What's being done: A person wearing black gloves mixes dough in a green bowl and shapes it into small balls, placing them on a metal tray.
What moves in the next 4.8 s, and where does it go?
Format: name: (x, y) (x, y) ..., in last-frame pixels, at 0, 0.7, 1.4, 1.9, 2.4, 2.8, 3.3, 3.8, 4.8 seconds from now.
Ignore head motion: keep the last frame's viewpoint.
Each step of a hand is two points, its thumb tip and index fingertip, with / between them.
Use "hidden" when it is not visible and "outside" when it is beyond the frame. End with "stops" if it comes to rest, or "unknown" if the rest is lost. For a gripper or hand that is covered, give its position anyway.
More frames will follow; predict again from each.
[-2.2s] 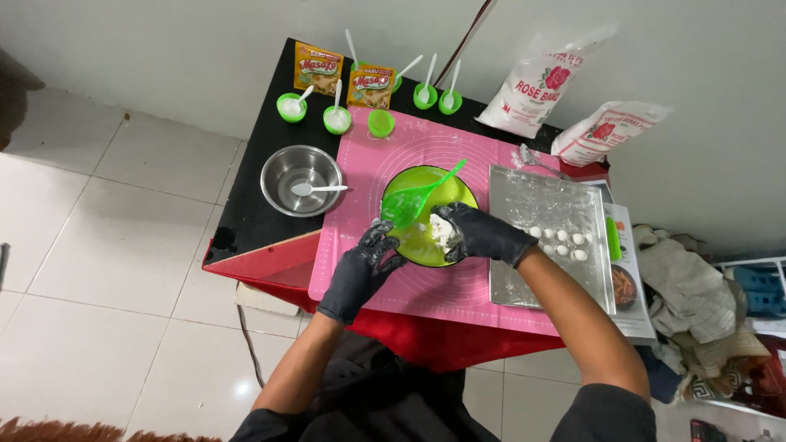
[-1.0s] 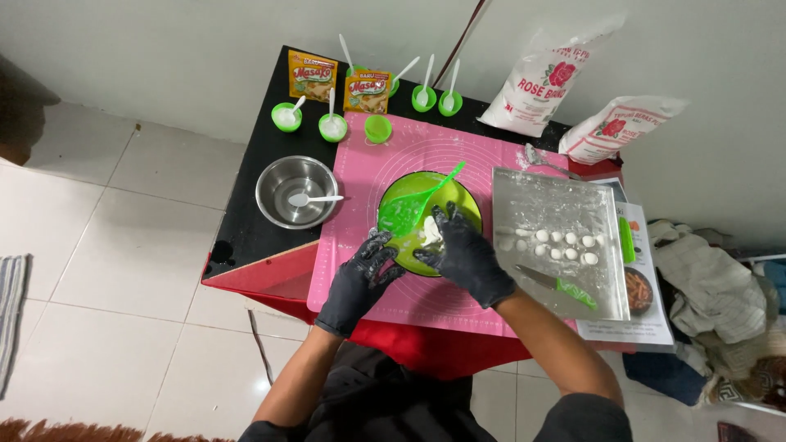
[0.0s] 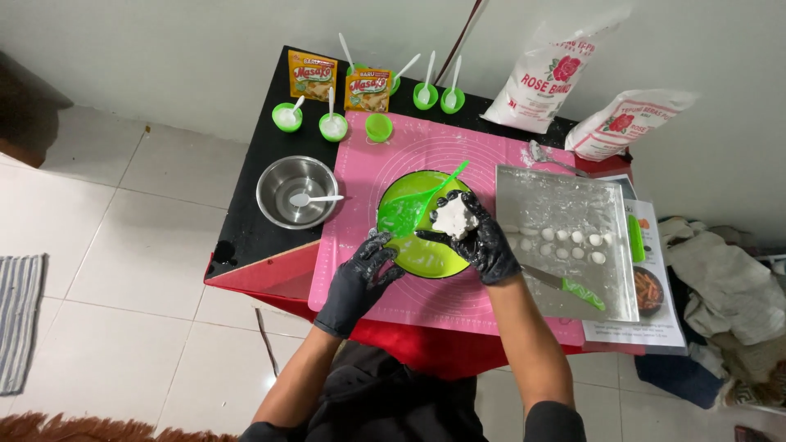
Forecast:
white dough lump: (452, 219) (451, 236) (430, 242) (416, 244) (428, 239) (430, 244) (436, 251) stops
left hand: (405, 268)/(396, 252) (407, 266)/(400, 251) (425, 198)/(425, 181) (450, 169)/(448, 152) (444, 188)/(445, 177) (436, 225)/(439, 217) (427, 257)/(424, 238) (432, 250)/(423, 230) (425, 259)/(421, 239)
right hand: (439, 221)/(437, 206) (438, 209)/(447, 218) (437, 245)/(444, 214) (408, 253)/(426, 222) (416, 246)/(421, 225) (430, 255)/(437, 222) (443, 259)/(441, 230) (448, 263)/(444, 228) (444, 261)/(444, 223)

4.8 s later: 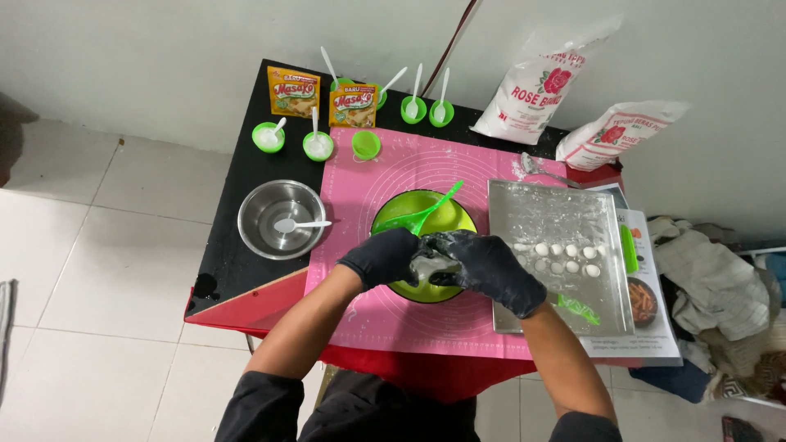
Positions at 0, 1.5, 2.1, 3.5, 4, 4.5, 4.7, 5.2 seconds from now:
white dough lump: (431, 265) (430, 260) (435, 257) (406, 256) (411, 256) (434, 262) (418, 269) (439, 276)
left hand: (417, 281)/(412, 259) (422, 273)/(412, 247) (417, 274)/(417, 247) (434, 220)/(427, 196) (413, 212)/(413, 193) (412, 206)/(416, 187) (409, 208)/(417, 190) (415, 207)/(420, 193)
right hand: (436, 280)/(434, 241) (432, 270)/(434, 246) (434, 249)/(437, 226) (394, 270)/(416, 234) (405, 255)/(418, 242) (413, 276)/(419, 249) (401, 288)/(408, 254) (431, 289)/(428, 270)

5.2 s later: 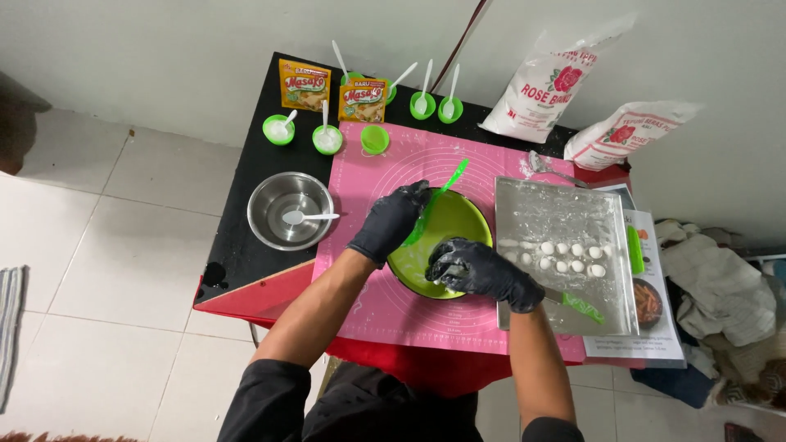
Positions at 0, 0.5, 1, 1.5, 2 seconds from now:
white dough lump: (447, 271) (434, 264) (434, 270) (446, 252) (433, 269)
right hand: (439, 283)/(436, 265) (415, 283)/(435, 242) (433, 277)/(431, 254) (432, 268)/(435, 231) (411, 286)/(425, 237)

